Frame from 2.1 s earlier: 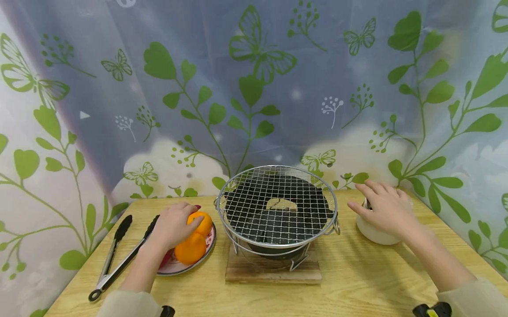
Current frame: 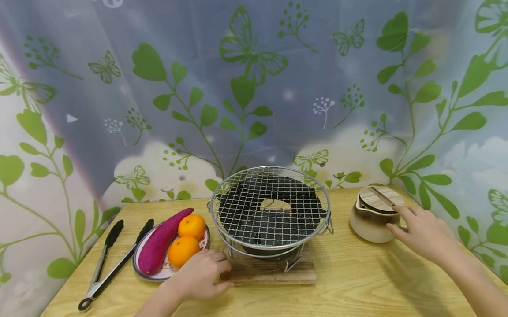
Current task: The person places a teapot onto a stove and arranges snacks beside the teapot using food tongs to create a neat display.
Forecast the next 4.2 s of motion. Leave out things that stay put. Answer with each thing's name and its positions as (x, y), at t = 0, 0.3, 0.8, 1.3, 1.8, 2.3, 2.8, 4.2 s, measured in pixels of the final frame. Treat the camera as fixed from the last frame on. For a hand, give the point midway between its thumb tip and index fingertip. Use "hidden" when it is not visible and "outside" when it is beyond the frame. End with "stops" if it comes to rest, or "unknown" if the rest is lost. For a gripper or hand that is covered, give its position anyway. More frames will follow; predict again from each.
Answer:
right hand: (381, 212) (388, 216) (390, 220) (393, 230) (395, 226) (397, 228) (398, 229) (394, 224)

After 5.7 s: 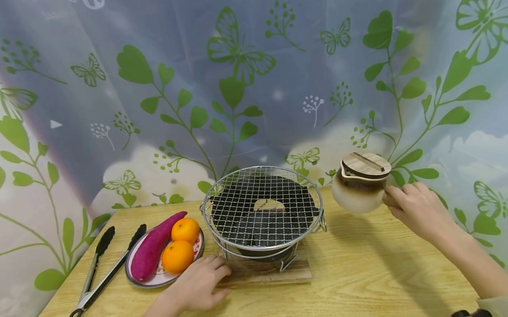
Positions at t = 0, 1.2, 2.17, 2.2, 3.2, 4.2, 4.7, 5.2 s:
ceramic teapot with wooden lid and side handle: (360, 183) (342, 159) (313, 154) (312, 154) (288, 166) (283, 167) stops
right hand: (381, 195) (366, 175) (339, 166) (338, 166) (315, 172) (310, 172) stops

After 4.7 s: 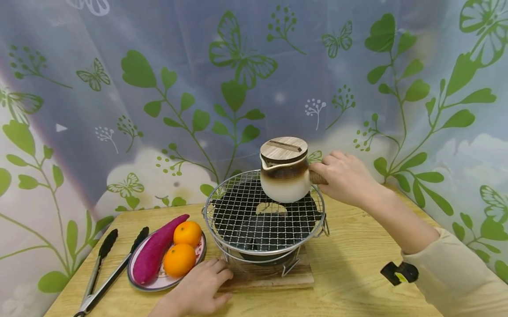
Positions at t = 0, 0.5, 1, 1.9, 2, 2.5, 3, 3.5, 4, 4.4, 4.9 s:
left hand: (234, 279) (234, 279) (234, 280) (234, 279) (234, 279) (235, 278) (234, 279) (234, 279) (233, 279) (233, 277) (223, 272)
right hand: (312, 175) (310, 176) (310, 174) (314, 185) (316, 190) (328, 207) (340, 219) (332, 241) (317, 258) (309, 267) (302, 275)

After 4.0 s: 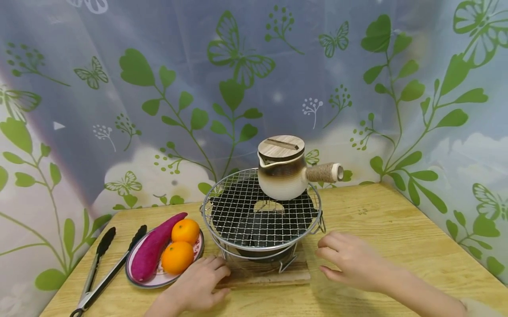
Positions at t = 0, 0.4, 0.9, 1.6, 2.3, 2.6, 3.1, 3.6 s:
metal food tongs with black tips: (108, 274) (108, 274) (108, 274) (108, 274) (108, 274) (108, 274) (108, 274) (122, 258)
left hand: (231, 275) (230, 274) (221, 269) (186, 244) (140, 237) (125, 238) (122, 245) (126, 250)
right hand: (314, 255) (306, 263) (298, 271) (297, 278) stops

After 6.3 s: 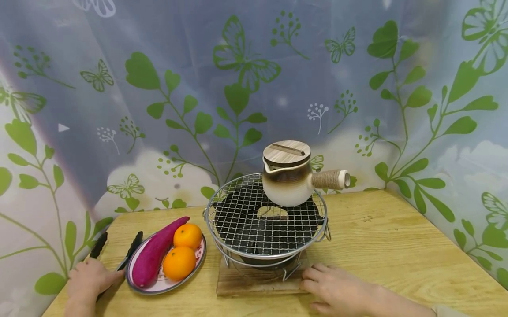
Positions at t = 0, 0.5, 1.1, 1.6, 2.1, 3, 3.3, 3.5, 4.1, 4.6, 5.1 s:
metal food tongs with black tips: (119, 266) (109, 266) (118, 259) (130, 253) (140, 252) (161, 259) (164, 261) (164, 264) (167, 266) stops
left hand: (117, 264) (114, 258) (122, 247) (135, 240) (147, 238) (168, 247) (171, 251) (172, 252) (175, 256) stops

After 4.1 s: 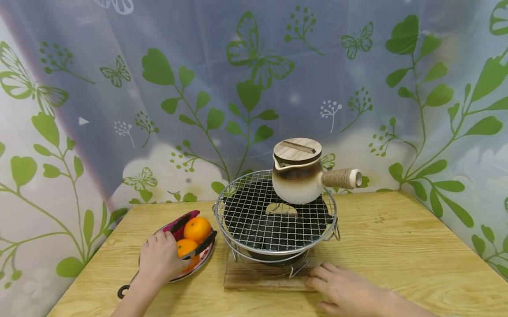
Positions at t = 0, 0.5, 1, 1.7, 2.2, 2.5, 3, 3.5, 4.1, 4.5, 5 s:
metal food tongs with black tips: (177, 257) (178, 258) (177, 258) (178, 259) (176, 254) (164, 243) (158, 222) (169, 204) (182, 197) (196, 194) (210, 194)
orange: (198, 230) (198, 230) (197, 229) (199, 229) (197, 221) (189, 211) (186, 189) (199, 172) (214, 166) (227, 164) (239, 166)
left hand: (185, 248) (186, 248) (186, 250) (186, 249) (181, 242) (172, 235) (166, 214) (177, 197) (191, 189) (204, 183) (216, 184)

